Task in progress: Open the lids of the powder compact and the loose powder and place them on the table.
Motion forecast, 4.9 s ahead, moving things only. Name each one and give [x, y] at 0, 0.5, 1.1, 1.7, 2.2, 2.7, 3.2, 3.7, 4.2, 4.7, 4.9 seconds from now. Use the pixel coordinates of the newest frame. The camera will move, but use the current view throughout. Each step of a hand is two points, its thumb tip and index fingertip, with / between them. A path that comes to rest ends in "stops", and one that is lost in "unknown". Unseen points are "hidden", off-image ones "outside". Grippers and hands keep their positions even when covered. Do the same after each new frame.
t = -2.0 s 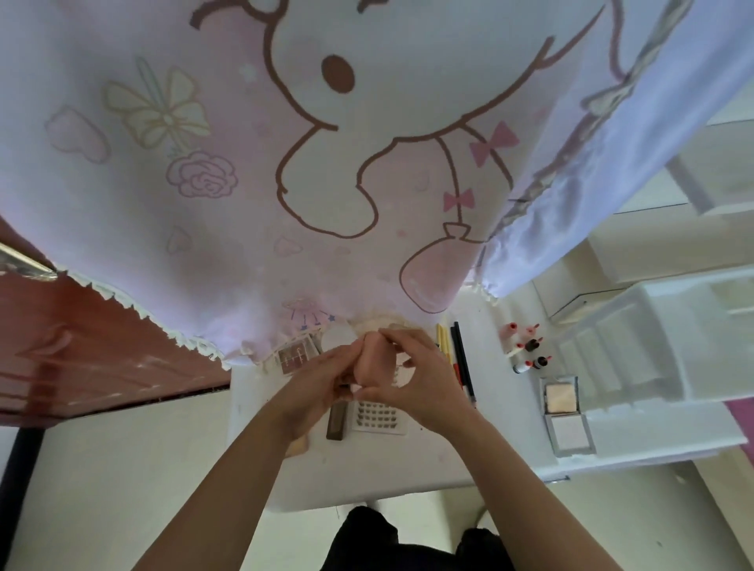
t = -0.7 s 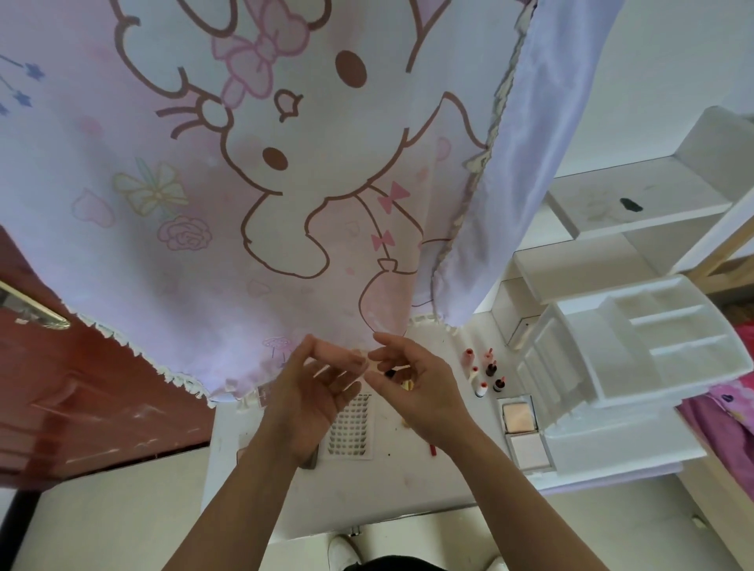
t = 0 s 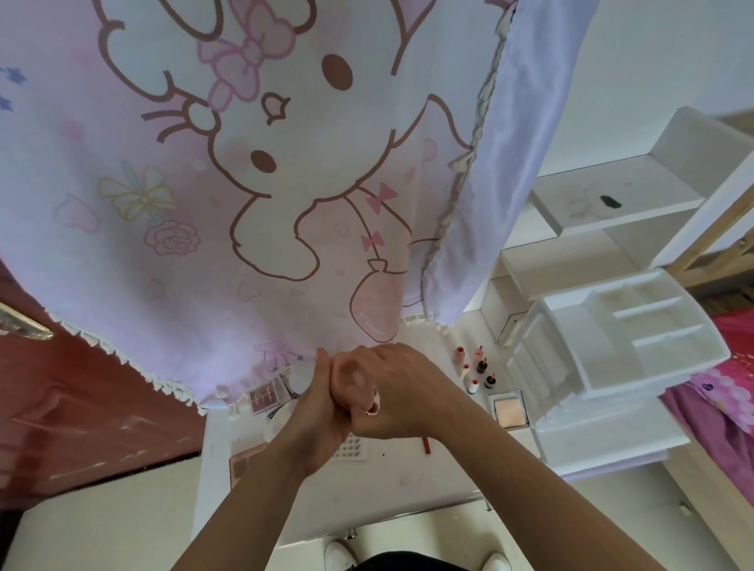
pink round powder compact: [352, 380] [357, 394] [360, 386] [412, 401] [472, 436] [476, 428] [457, 414] [466, 422] [439, 402] [440, 408] [443, 409]
left hand: [323, 350]/[371, 362] [334, 365]/[373, 392] [335, 362]/[374, 387] [398, 396]/[396, 394] [453, 415]/[456, 414] [443, 399]/[440, 395] [351, 397]/[351, 392] [389, 442]/[381, 417] [346, 419]/[345, 407] [316, 397]/[314, 368] [319, 391]/[310, 371]
right hand: [355, 403]/[352, 369] [365, 356]/[357, 356] [389, 338]/[381, 346] [438, 415]/[441, 399] [486, 477]/[484, 468] [483, 464]/[496, 467] [452, 448]/[480, 419] [453, 466]/[474, 439] [407, 403]/[428, 399] [435, 439]/[470, 400] [438, 439]/[473, 406]

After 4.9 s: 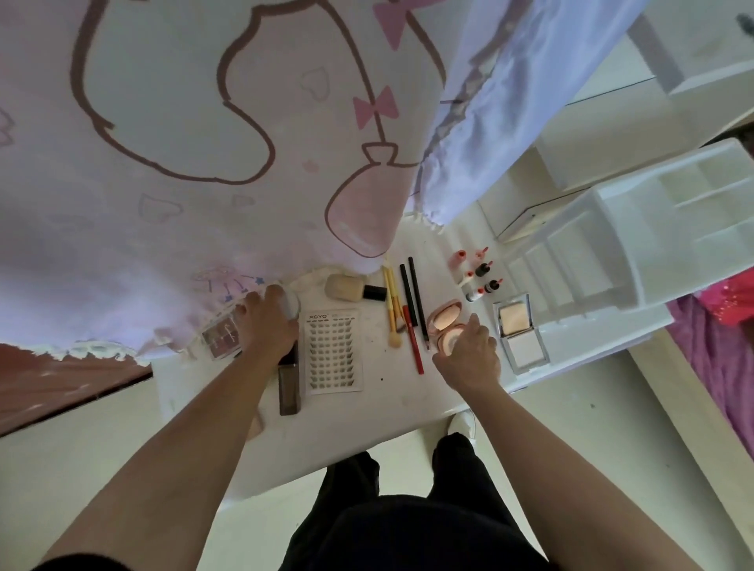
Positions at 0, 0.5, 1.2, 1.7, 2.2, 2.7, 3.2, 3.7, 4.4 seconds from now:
pink round powder compact: [448, 326] [479, 329] [489, 361] stops
loose powder jar: [282, 304] [335, 310] [386, 335] [400, 362] [408, 343] [417, 341] [401, 323] [412, 335] [400, 344]
white loose powder lid: [282, 300] [339, 306] [397, 329] [410, 362] [419, 343] [433, 342] [421, 329] [432, 339] [420, 348]
left hand: [295, 320]/[277, 297] [351, 308]/[325, 303] [374, 308]/[402, 303] [390, 316]/[439, 332] [391, 307]/[428, 305] [400, 293]/[445, 310] [385, 286]/[418, 290] [387, 292]/[431, 303] [373, 305]/[421, 306]
right hand: [440, 356]/[476, 317] [463, 350]/[495, 332] [413, 347]/[407, 310] [408, 397]/[413, 327] [413, 379]/[417, 311] [421, 369]/[426, 311] [422, 388]/[419, 275] [410, 357]/[420, 296] [405, 374]/[415, 314]

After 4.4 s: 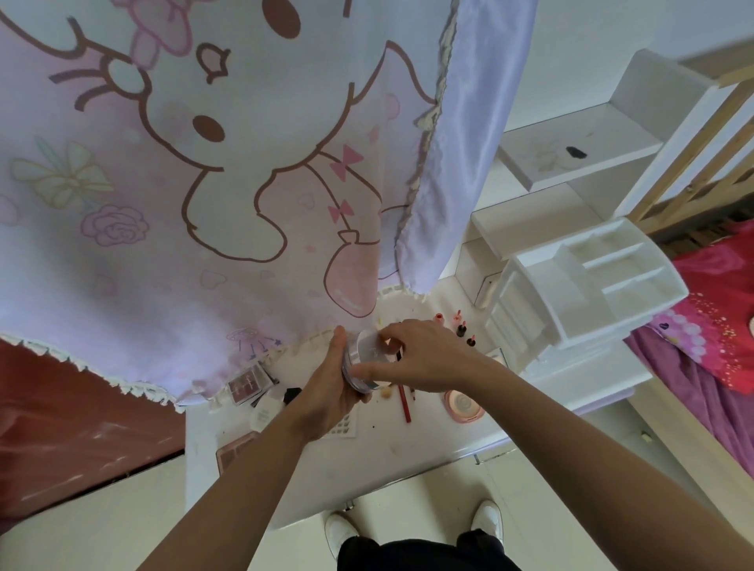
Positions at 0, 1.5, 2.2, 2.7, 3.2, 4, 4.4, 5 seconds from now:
loose powder jar: [363, 363] [292, 424] [315, 403] [336, 404] [344, 391] [330, 397] [318, 383] [380, 361]
white loose powder lid: [371, 358] [376, 435] [375, 435] [375, 435] [375, 435] [375, 435] [375, 435] [395, 428]
red makeup pencil: [404, 403] [404, 403] [404, 403] [404, 403] [401, 395] [395, 382] [383, 369] [401, 390]
long black eyebrow pencil: [394, 362] [394, 362] [394, 362] [394, 362] [394, 362] [394, 362] [385, 340] [394, 343]
left hand: [341, 330]/[382, 338] [268, 411]/[300, 410] [297, 388]/[321, 390] [325, 383]/[346, 388] [330, 373]/[355, 381] [314, 382]/[333, 388] [300, 376]/[313, 384] [366, 355]/[372, 362]
right hand: [356, 372]/[375, 341] [372, 457]/[386, 412] [346, 401]/[348, 385] [340, 407]/[347, 402] [355, 377]/[353, 365] [385, 421]/[406, 398] [380, 388]/[388, 360] [384, 440]/[400, 407]

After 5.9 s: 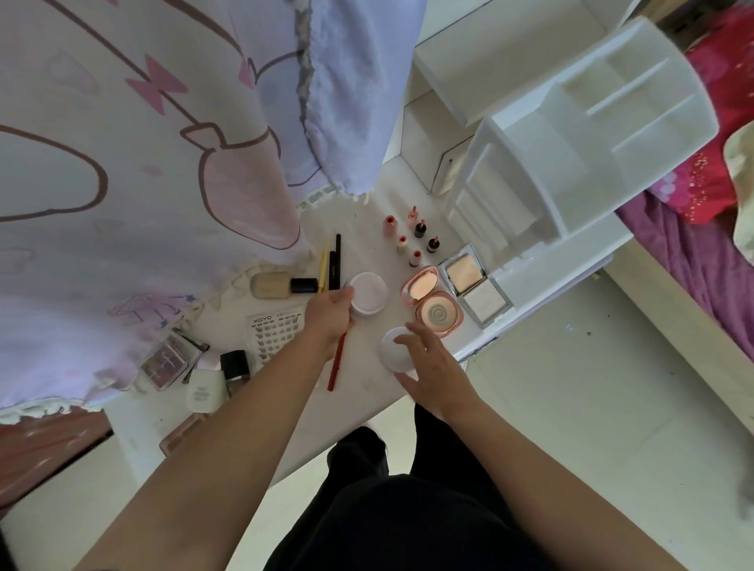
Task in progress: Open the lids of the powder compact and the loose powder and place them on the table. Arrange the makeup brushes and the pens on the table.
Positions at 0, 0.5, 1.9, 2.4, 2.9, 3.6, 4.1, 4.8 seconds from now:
black eyeliner pen: [332, 270] [332, 270] [332, 270] [327, 302] [304, 308] [302, 328] [279, 299] [220, 290]
long black eyebrow pencil: [338, 264] [338, 264] [338, 264] [328, 292] [306, 291] [298, 320] stops
yellow fluffy makeup brush: [323, 272] [323, 272] [323, 272] [323, 272] [285, 305] [289, 318] stops
slim yellow makeup brush: [328, 271] [328, 271] [328, 271] [328, 271] [285, 303] [279, 317] stops
left hand: [350, 287]/[351, 294] [354, 298]/[359, 302] [294, 359]/[290, 350] [296, 362]/[282, 341] [273, 362]/[258, 339] [254, 377]/[246, 341] [197, 355]/[199, 336] [178, 312]/[188, 302]
right hand: [399, 377]/[400, 344] [399, 376]/[407, 356] [362, 284]/[336, 278] [333, 290]/[317, 283] [321, 288]/[299, 290] [334, 317]/[320, 316] [275, 303]/[267, 296] [266, 248]/[248, 256]

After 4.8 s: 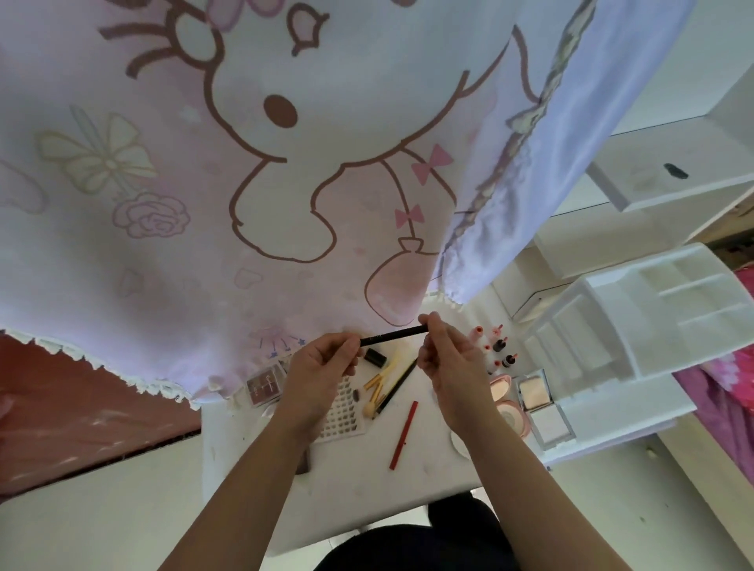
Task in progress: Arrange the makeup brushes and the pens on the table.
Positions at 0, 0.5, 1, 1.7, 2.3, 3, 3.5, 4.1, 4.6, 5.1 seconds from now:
black eyeliner pen: [386, 337] [356, 326] [374, 309] [416, 365] [420, 355] [429, 354] stops
black pen cap: [419, 328] [411, 351] [442, 352] [487, 371] [455, 338] [451, 339] [455, 349] stops
red makeup pencil: [403, 436] [403, 436] [403, 436] [403, 436] [403, 436] [403, 436] [400, 421] [383, 377] [392, 375] [392, 368]
left hand: [354, 343]/[362, 338] [325, 307]/[334, 308] [344, 317]/[349, 316] [420, 382]/[428, 382] [423, 360]/[413, 361] [389, 372]/[392, 376] [336, 428]/[337, 424] [374, 357]/[383, 367] [379, 353]/[386, 359] [366, 348]/[382, 355]
right hand: [431, 318]/[415, 320] [421, 341]/[403, 367] [444, 355]/[425, 350] [482, 384]/[480, 379] [460, 351]/[454, 350] [440, 361]/[439, 353] [396, 447]/[404, 462] [400, 398]/[394, 405] [412, 388]/[409, 399] [403, 367]/[389, 393]

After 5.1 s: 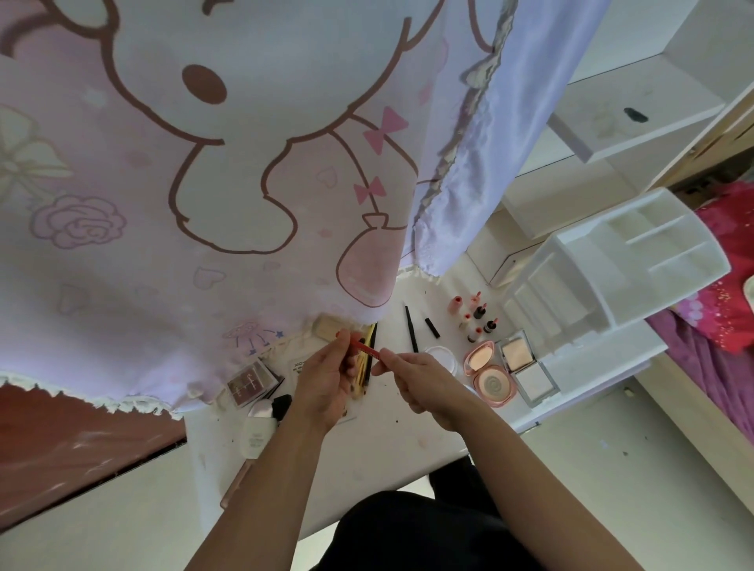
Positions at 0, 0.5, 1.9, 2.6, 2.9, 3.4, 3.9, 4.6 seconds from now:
black eyeliner pen: [411, 330] [411, 330] [410, 324] [444, 309] [445, 319] stops
red makeup pencil: [371, 352] [367, 362] [396, 345] [411, 329] [408, 317] [419, 329] stops
red pencil cap: hidden [389, 377] [412, 333] [415, 335] [419, 337] [425, 341] stops
slim yellow makeup brush: [359, 362] [359, 362] [359, 362] [359, 362] [359, 358] [340, 371] [339, 371] hidden
left hand: [345, 334]/[363, 338] [343, 339]/[354, 344] [398, 375]/[398, 374] [406, 353]/[397, 354] [366, 371]/[353, 360] [325, 389]/[320, 383] [314, 364]/[315, 368] [355, 324]/[367, 328]
right hand: [384, 348]/[374, 376] [381, 358]/[379, 386] [416, 339]/[413, 343] [420, 327]/[425, 328] [413, 339]/[407, 333] [386, 369]/[374, 360] [375, 352]/[376, 350] [392, 352]/[377, 372]

